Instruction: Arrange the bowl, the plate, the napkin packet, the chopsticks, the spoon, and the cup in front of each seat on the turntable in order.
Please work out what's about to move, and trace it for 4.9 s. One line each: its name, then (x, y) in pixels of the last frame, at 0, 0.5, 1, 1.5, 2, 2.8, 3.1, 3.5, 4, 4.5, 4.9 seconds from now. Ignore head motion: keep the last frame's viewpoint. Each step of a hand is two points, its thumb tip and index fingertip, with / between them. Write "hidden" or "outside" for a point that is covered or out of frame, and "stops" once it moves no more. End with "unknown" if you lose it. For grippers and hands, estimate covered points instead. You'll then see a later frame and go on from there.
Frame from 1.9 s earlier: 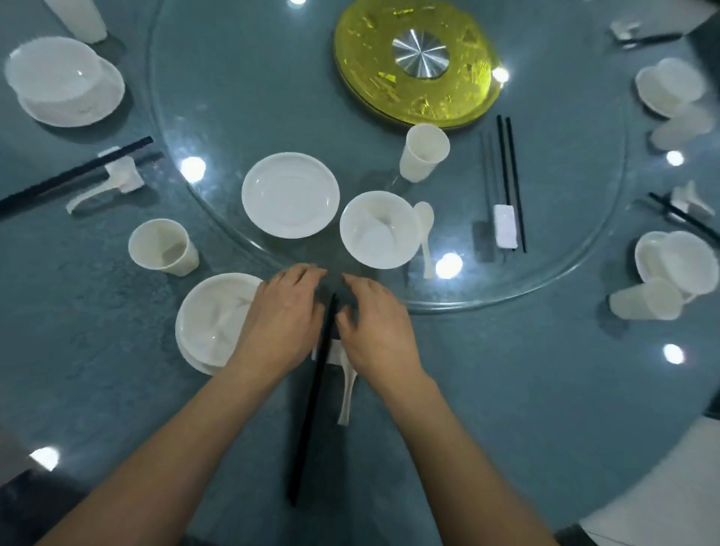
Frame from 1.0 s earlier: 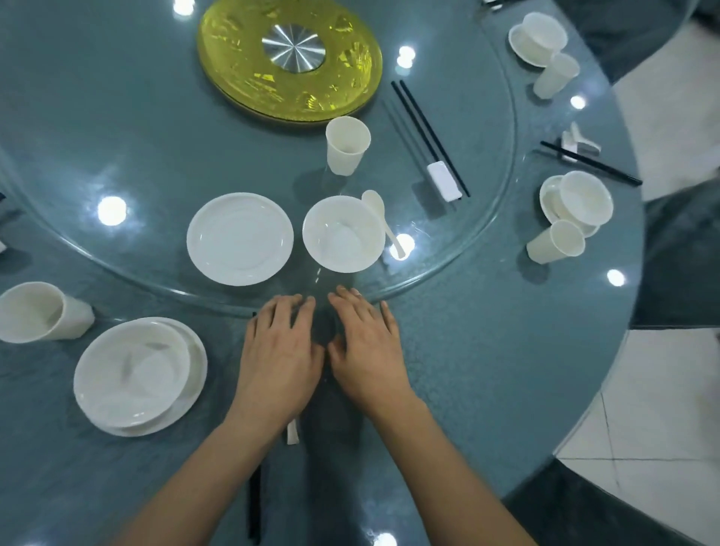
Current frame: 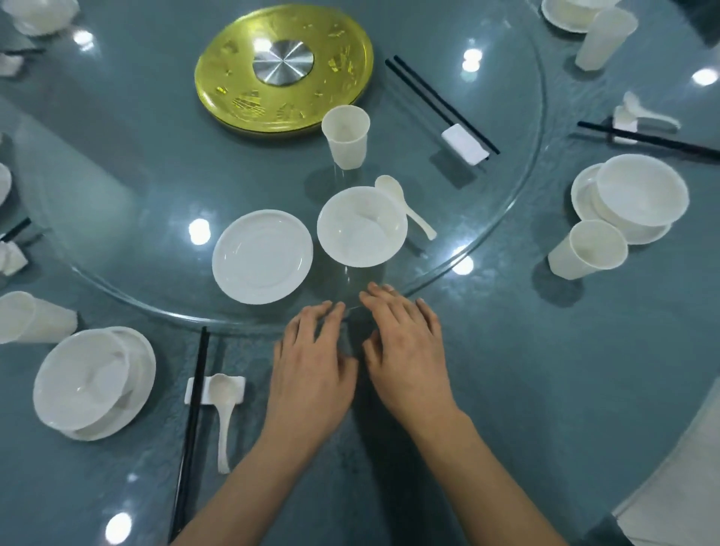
small white plate: (262, 257) (262, 257) (262, 257) (309, 262) (313, 264) (365, 284) (406, 306) (448, 344) (448, 375) (435, 381) (429, 380)
white bowl: (362, 226) (362, 226) (362, 226) (407, 217) (401, 226) (375, 256) (402, 281) (451, 324) (443, 366) (438, 370) (432, 371)
left hand: (344, 361)/(338, 306) (355, 357)/(368, 311) (260, 282)/(255, 265) (258, 269)/(242, 265) (261, 274)/(255, 275) (314, 286)/(316, 291) (354, 299)/(355, 304) (400, 334)/(400, 338) (386, 355)/(394, 394) (381, 363)/(385, 398) (374, 352)/(372, 398)
right hand: (379, 336)/(365, 298) (401, 320)/(392, 287) (405, 303)/(401, 273) (426, 215)/(437, 227) (420, 229)/(422, 239) (413, 249)/(415, 259) (457, 264)/(452, 283) (523, 326)/(516, 325) (512, 366)/(505, 362) (497, 365)/(488, 364) (486, 353)/(475, 362)

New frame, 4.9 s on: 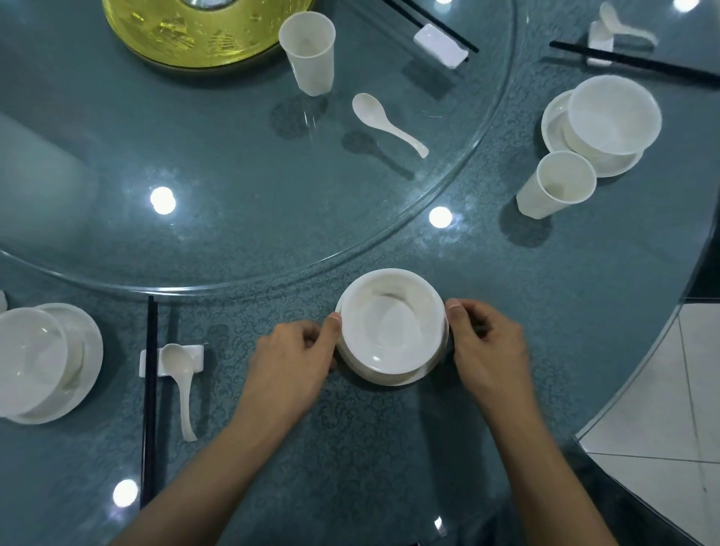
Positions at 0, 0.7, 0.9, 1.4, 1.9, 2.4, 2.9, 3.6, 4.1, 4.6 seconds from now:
small white plate: (391, 332) (368, 356) stops
white bowl: (391, 322) (368, 350) stops
small white rectangular chopstick rest: (440, 46) (440, 46) (440, 46) (440, 46) (440, 46) (440, 46) (440, 46) (439, 41) (429, 50) (420, 61)
left hand: (334, 308)/(336, 355) (341, 248)/(336, 282) (354, 212)/(350, 247) (360, 244)/(365, 258) (344, 257)/(352, 272) (371, 236)/(378, 249) (413, 136)/(422, 147) (422, 53)/(424, 48) (419, 61)/(417, 68) (422, 75)/(403, 59)
right hand: (451, 300)/(440, 310) (448, 227)/(440, 231) (446, 184)/(440, 191) (430, 248)/(420, 264) (415, 281)/(391, 290) (429, 237)/(414, 245) (457, 142)/(447, 154) (464, 44)/(463, 39) (453, 46)/(445, 53) (449, 44)/(445, 40)

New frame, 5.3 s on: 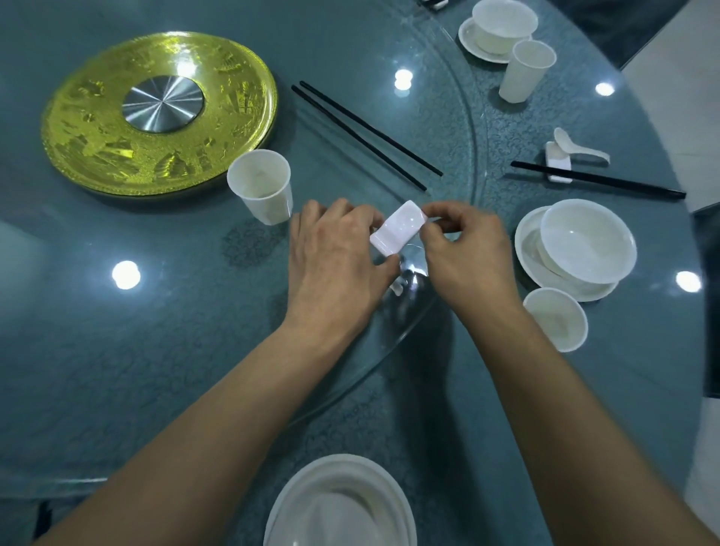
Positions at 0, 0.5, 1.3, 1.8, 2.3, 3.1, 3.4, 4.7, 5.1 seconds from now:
small white rectangular chopstick rest: (397, 227) (417, 340) (443, 427) (439, 435) stops
pair of black chopsticks: (367, 133) (367, 133) (367, 133) (367, 133) (367, 133) (367, 133) (367, 133) (299, 241) (279, 271)
left hand: (398, 249)/(380, 224) (413, 362)/(401, 336) (424, 441)/(415, 414) (412, 399)/(387, 336) (370, 444)/(348, 372) (229, 500)/(209, 446) (202, 516)/(172, 460) (236, 384)/(245, 379) (277, 359)/(284, 359)
right hand: (432, 223)/(422, 210) (455, 336)/(442, 321) (475, 431)/(461, 415) (473, 405)/(460, 378) (430, 377)/(416, 352) (367, 366)/(357, 339) (339, 342)/(339, 339) (307, 322)/(316, 358) (288, 372)/(288, 403)

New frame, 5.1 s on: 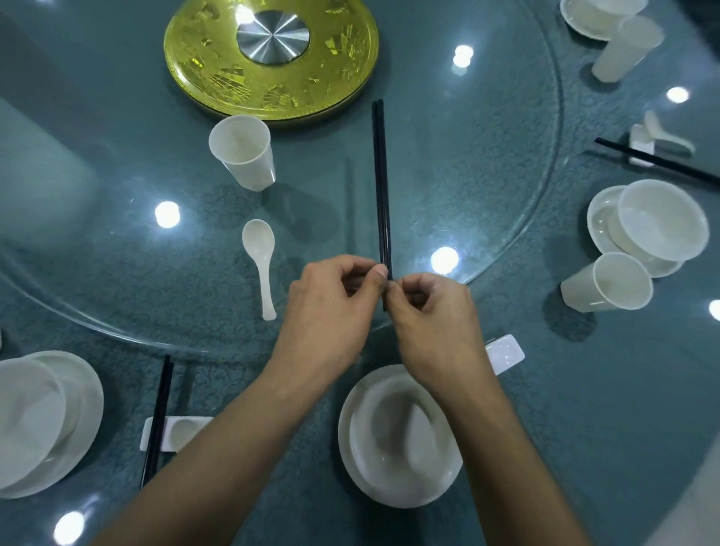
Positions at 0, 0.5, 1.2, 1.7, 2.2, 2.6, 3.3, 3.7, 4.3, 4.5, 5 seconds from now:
pair of black chopsticks: (382, 197) (417, 232) (508, 370) (518, 409) (525, 417) (521, 420) (499, 422) stops
white soup spoon: (262, 263) (262, 263) (262, 263) (262, 263) (262, 263) (262, 263) (262, 263) (262, 263) (262, 263) (261, 263) (290, 248)
left hand: (380, 266)/(382, 270) (392, 293)/(394, 290) (427, 327)/(440, 335) (459, 331)/(473, 326) (474, 327)/(478, 319) (468, 325)/(477, 319) (392, 303)/(406, 304) (300, 287)/(312, 286) (236, 280)/(251, 285) (239, 279)/(258, 289) (273, 271)/(293, 271)
right hand: (386, 279)/(383, 304) (437, 302)/(437, 305) (487, 369)/(480, 351) (502, 415)/(501, 402) (504, 417)/(512, 395) (503, 422)/(506, 397) (463, 356)/(467, 337) (371, 313)/(375, 297) (280, 289)/(286, 291) (270, 281)/(277, 288) (300, 270)/(303, 276)

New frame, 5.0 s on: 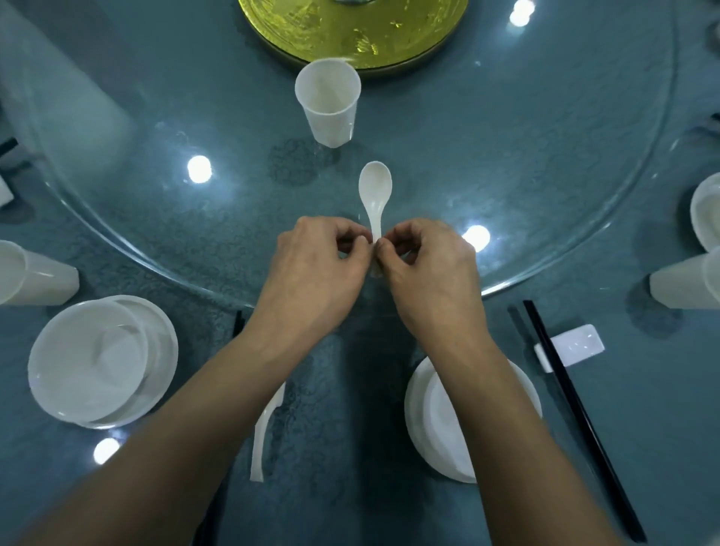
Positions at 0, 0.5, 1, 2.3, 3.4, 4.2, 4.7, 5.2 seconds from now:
white soup spoon: (376, 212) (480, 230) (569, 281) (603, 360) stops
white cup: (328, 101) (328, 101) (328, 101) (328, 101) (328, 101) (328, 101) (336, 101) (369, 159)
left hand: (360, 234)/(377, 236) (480, 263)/(489, 271) (582, 325)/(588, 321) (626, 421)/(637, 422) (473, 284)/(477, 259) (334, 159)/(309, 116) (329, 145)/(317, 91) (352, 190)/(347, 144)
right hand: (382, 237)/(383, 243) (492, 262)/(489, 267) (583, 315)/(582, 319) (632, 379)/(626, 384) (497, 252)/(498, 254) (372, 148)/(380, 129) (359, 132)/(366, 86) (401, 186)/(395, 150)

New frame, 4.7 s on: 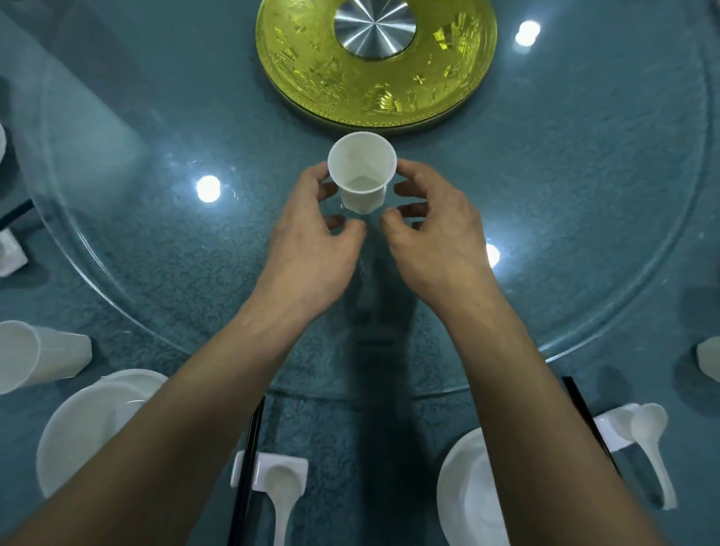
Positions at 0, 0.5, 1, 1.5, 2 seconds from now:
white cup: (362, 171) (398, 237) (427, 328) (416, 433) (398, 469)
left hand: (356, 221)/(343, 164) (383, 276)/(377, 226) (408, 381)/(404, 323) (388, 476)/(390, 436) (372, 501)/(371, 465)
right hand: (388, 207)/(394, 158) (434, 270)/(429, 231) (480, 370)/(467, 327) (486, 463)/(459, 433) (458, 505)/(427, 462)

